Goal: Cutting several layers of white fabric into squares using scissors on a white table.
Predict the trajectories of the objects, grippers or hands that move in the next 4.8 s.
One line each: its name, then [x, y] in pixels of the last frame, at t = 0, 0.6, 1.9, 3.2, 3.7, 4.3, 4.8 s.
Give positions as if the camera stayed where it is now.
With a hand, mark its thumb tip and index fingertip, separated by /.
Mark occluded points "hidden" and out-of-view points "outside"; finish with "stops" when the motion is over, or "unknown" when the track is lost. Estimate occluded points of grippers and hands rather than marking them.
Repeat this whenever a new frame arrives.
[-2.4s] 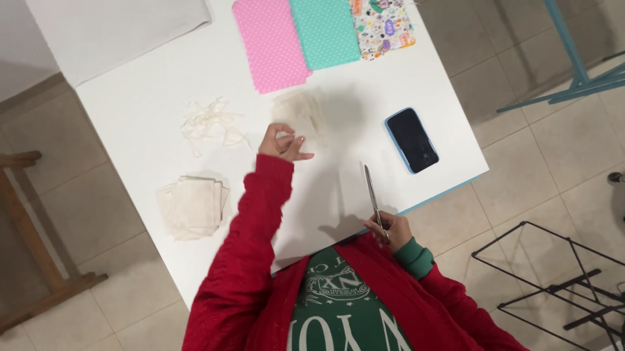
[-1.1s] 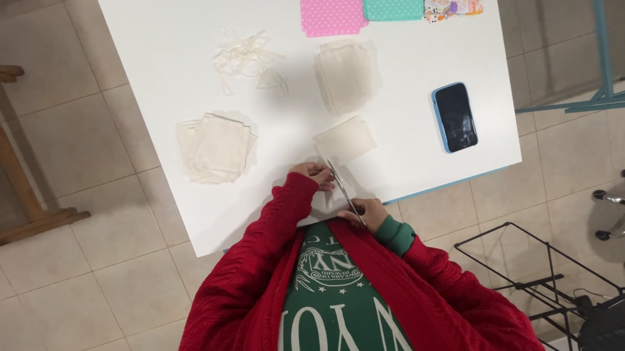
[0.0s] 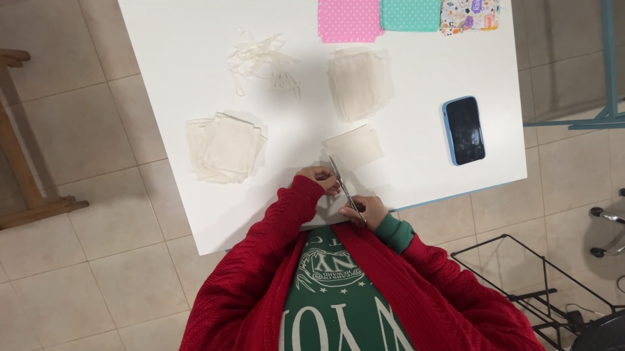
metal scissors: [346, 190] [346, 182] [377, 193] [360, 203] [358, 196] [358, 199] [355, 193]
left hand: [333, 178]/[336, 178] [336, 180]/[337, 180] [340, 156]/[344, 149] [328, 167]/[339, 163] [320, 169]/[338, 158] [344, 173]/[341, 173] [344, 174]/[342, 174]
right hand: [340, 211]/[348, 214] [340, 201]/[347, 204] [370, 215]/[375, 217] [358, 225]/[363, 226] [354, 219]/[361, 218] [355, 222]/[363, 224] [350, 214]/[358, 215]

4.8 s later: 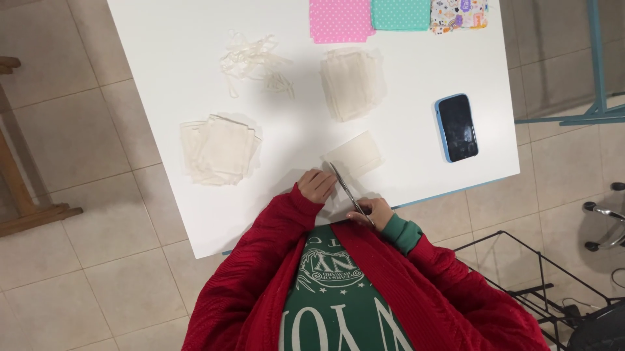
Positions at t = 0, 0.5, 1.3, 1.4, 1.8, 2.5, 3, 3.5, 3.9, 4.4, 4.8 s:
metal scissors: [351, 195] [347, 188] [353, 182] [355, 182] [371, 181] [372, 176] [374, 174] [400, 178] [393, 169] [385, 181] [355, 204]
white fabric piece: [353, 156] [353, 154] [355, 155] [355, 155] [355, 155] [346, 157] [224, 138] hidden hidden hidden hidden
white fabric piece: hidden hidden hidden hidden hidden hidden hidden hidden [332, 75] [336, 146] [338, 146]
left hand: [339, 177]/[337, 177] [337, 176]/[337, 176] [255, 130]/[252, 128] [248, 107]/[246, 107] [312, 128]/[306, 108] [337, 165]/[326, 154] [221, 146]/[207, 133] [318, 60]/[311, 47] [326, 65]/[324, 61] [310, 157]/[313, 155] [314, 174]/[328, 167]
right hand: [346, 216]/[354, 217] [344, 207]/[351, 208] [351, 206]/[358, 208] [352, 205]/[358, 208] [364, 204]/[368, 208] [363, 197]/[368, 201] [364, 194]/[367, 199] [388, 190]/[384, 198] [380, 184]/[382, 192] [373, 199]/[377, 203] [352, 226]/[360, 226]

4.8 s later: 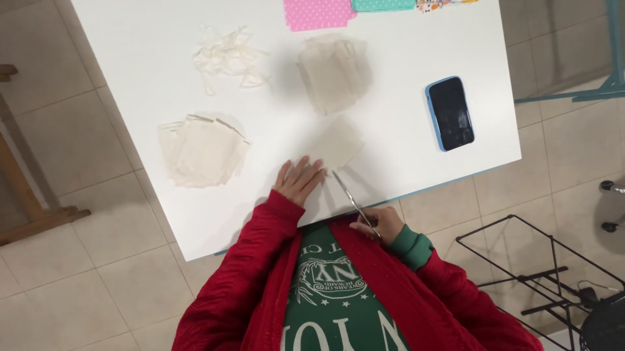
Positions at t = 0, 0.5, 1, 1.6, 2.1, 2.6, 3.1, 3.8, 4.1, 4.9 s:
metal scissors: [355, 205] [366, 184] [343, 161] [345, 162] [343, 201] [337, 189] [335, 187] [336, 188] [335, 188] [330, 180]
left hand: [311, 176]/[324, 169] [316, 155]/[312, 151] [312, 161]/[292, 145] [315, 165]/[309, 160] [307, 161]/[302, 157] [308, 162]/[312, 154] [301, 159]/[313, 152] [305, 160]/[311, 153] [312, 159]/[311, 158] [312, 160]/[311, 161]
right hand: [353, 227]/[361, 227] [356, 204]/[365, 205] [335, 175]/[334, 155] [336, 176]/[335, 154] [343, 223]/[350, 226] [332, 209]/[339, 212] [332, 207]/[341, 209] [332, 210]/[342, 212] [332, 208]/[341, 211] [326, 200]/[335, 202]

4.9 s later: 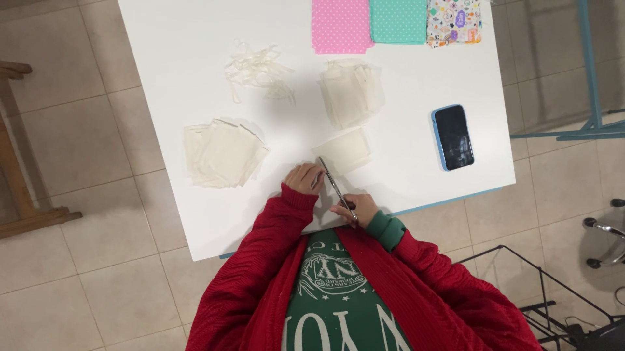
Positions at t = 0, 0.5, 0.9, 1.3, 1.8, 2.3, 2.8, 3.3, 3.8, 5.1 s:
metal scissors: [337, 189] [335, 180] [334, 178] [348, 203] [367, 199] [359, 198] [352, 218] [349, 212] [348, 212] [344, 201]
white fabric piece: [343, 152] [344, 153] [346, 153] [346, 153] [340, 187] [350, 170] [354, 166] stops
left hand: [322, 168]/[321, 169] [323, 169]/[323, 171] [313, 157]/[314, 156] [304, 125]/[312, 120] [345, 206]/[353, 199] [336, 189]/[334, 181] [327, 186]/[329, 182] [328, 185]/[331, 180] [327, 185]/[333, 171] [329, 186]/[325, 173]
right hand: [333, 208]/[341, 211] [330, 200]/[340, 203] [331, 197]/[338, 201] [344, 224]/[353, 226] [361, 216]/[370, 219] [353, 220]/[361, 218] [348, 238]/[352, 239] [343, 233]/[350, 235] [343, 235]/[351, 236] [338, 221]/[344, 224]

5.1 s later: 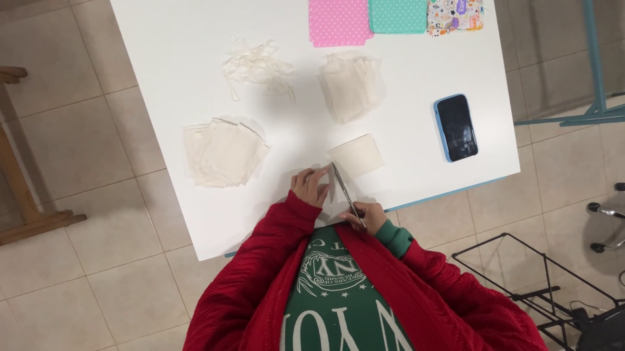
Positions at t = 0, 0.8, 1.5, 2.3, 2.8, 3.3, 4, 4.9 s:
metal scissors: [348, 196] [345, 192] [376, 192] [384, 186] [386, 181] [405, 176] [387, 166] [370, 177]
white fabric piece: [355, 157] [357, 159] [356, 161] [218, 153] hidden hidden hidden hidden
white fabric piece: hidden hidden hidden hidden hidden [337, 82] [351, 120] [345, 141]
left hand: [332, 181]/[327, 168] [331, 175]/[328, 175] [349, 157]/[350, 152] [304, 196]/[299, 185] [304, 108]/[303, 91] [318, 72]/[317, 55] [333, 129]/[319, 121] [328, 171]/[332, 159]
right hand: [342, 216]/[348, 219] [339, 211]/[347, 215] [366, 210]/[369, 215] [371, 204]/[375, 209] [374, 197]/[378, 204] [391, 188]/[392, 195] [373, 186]/[378, 189] [359, 194]/[370, 198]

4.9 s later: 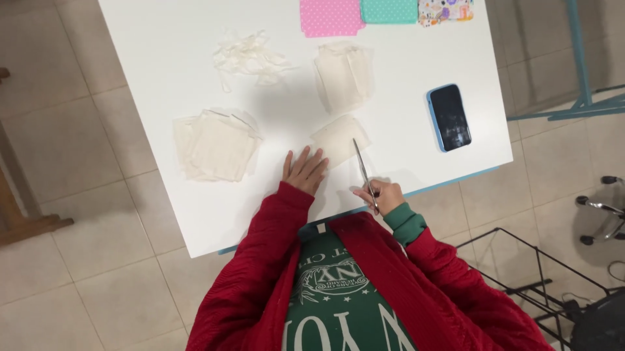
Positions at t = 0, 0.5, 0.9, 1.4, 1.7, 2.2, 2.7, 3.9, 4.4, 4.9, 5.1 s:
metal scissors: [365, 175] [355, 200] [344, 194] [341, 194] [342, 193] [341, 187] [336, 182] [330, 179] [331, 177] [354, 190] [364, 187]
white fabric piece: [340, 140] [336, 139] [336, 139] [337, 140] [337, 140] [337, 139] [336, 139] [336, 143] [336, 143] [332, 152] [331, 148]
left hand: [324, 171]/[327, 159] [314, 168]/[318, 156] [314, 168]/[317, 156] [314, 169]/[317, 156] [313, 169]/[317, 155] [310, 166]/[312, 153] [311, 165]/[311, 153] [313, 163]/[312, 160] [312, 164]/[310, 162] [280, 103]/[283, 96] [324, 150]/[326, 150]
right hand: [356, 193]/[366, 197] [353, 220]/[359, 223] [340, 214]/[345, 217] [338, 216]/[347, 216] [338, 216]/[346, 217] [337, 209]/[345, 210] [333, 202]/[343, 204] [328, 198]/[336, 201] [328, 197]/[338, 199] [351, 210]/[362, 210] [360, 208]/[369, 209]

